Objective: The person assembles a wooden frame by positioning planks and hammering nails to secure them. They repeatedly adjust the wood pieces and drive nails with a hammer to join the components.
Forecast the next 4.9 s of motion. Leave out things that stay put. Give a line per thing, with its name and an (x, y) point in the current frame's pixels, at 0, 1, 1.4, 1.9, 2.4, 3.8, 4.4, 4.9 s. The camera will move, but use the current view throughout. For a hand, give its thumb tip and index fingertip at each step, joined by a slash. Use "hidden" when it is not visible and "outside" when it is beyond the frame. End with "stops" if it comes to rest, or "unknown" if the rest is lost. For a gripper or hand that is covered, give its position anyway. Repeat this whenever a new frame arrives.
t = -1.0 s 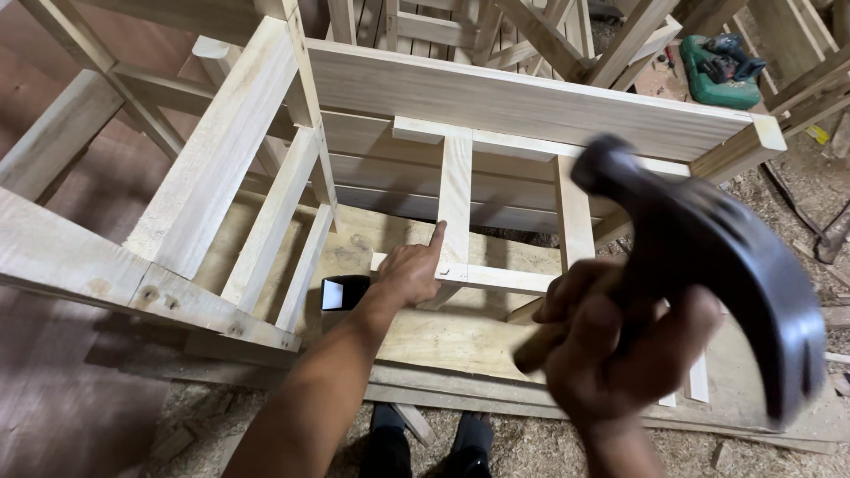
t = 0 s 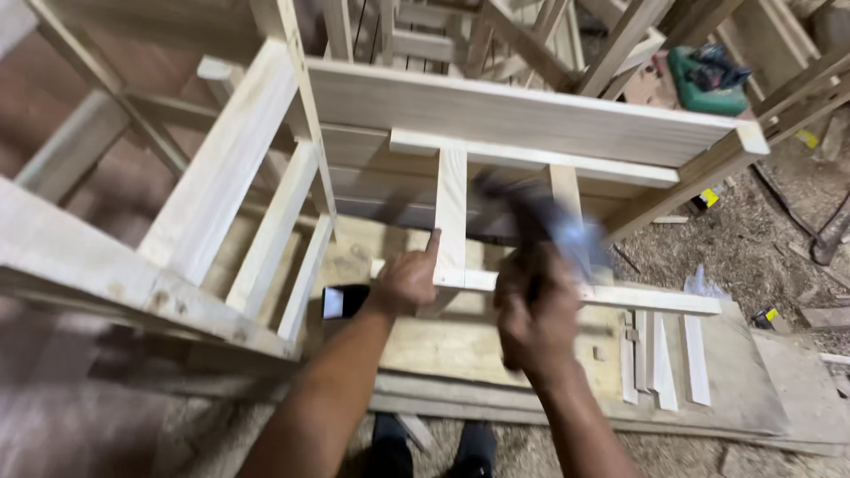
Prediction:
claw hammer with wooden handle: (534, 255) (569, 294) (576, 222) (551, 196) (520, 179) (667, 291) (636, 402) (510, 405)
ladder-like wooden frame with two crosspieces: (511, 226) (511, 226) (524, 219) (511, 230) (502, 234) (572, 293) (579, 303) (521, 293)
left hand: (428, 285)/(434, 223) (427, 292)/(433, 230) (466, 287)/(431, 231) (517, 301)/(478, 294) (494, 289)/(492, 318) (510, 301)/(496, 296) (558, 229)/(561, 206) (552, 221)/(564, 200)
right hand: (515, 282)/(516, 275) (553, 290)/(562, 285) (572, 239)/(573, 233) (537, 189)/(540, 175) (508, 170)/(500, 151) (643, 265)/(660, 247) (645, 369)/(650, 372) (535, 376)/(538, 374)

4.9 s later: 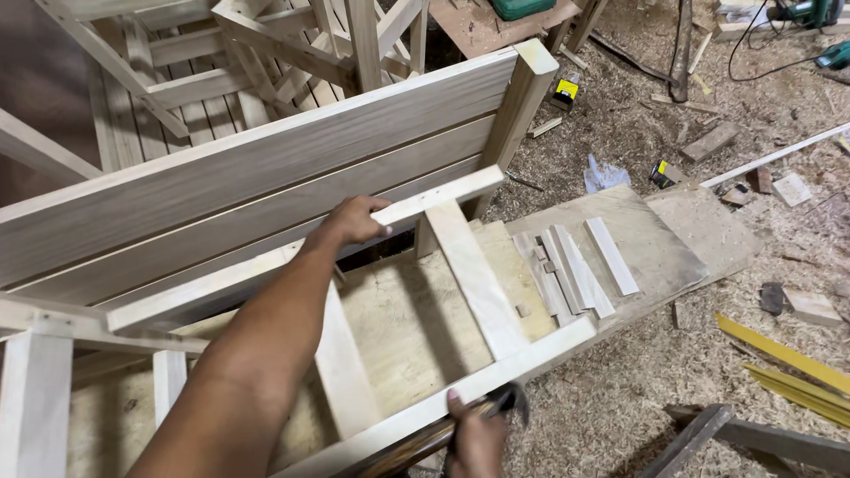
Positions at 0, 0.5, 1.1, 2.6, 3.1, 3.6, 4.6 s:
claw hammer with wooden handle: (452, 428) (433, 422) (439, 432) (497, 342) stops
ladder-like wooden frame with two crosspieces: (405, 319) (400, 312) (381, 316) (380, 277) (380, 277) (380, 277) (395, 275)
small wooden offcut block: (541, 255) (541, 255) (541, 255) (541, 255) (542, 258) (546, 273) (379, 404)
left hand: (398, 233)/(402, 202) (386, 229)/(390, 196) (485, 380)/(468, 375) unknown
right hand: (456, 394)/(462, 384) (444, 385)/(450, 380) (441, 397)/(441, 385) (525, 273)/(536, 268) (523, 277)/(542, 265) (534, 293)/(553, 282) (377, 406)/(374, 381)

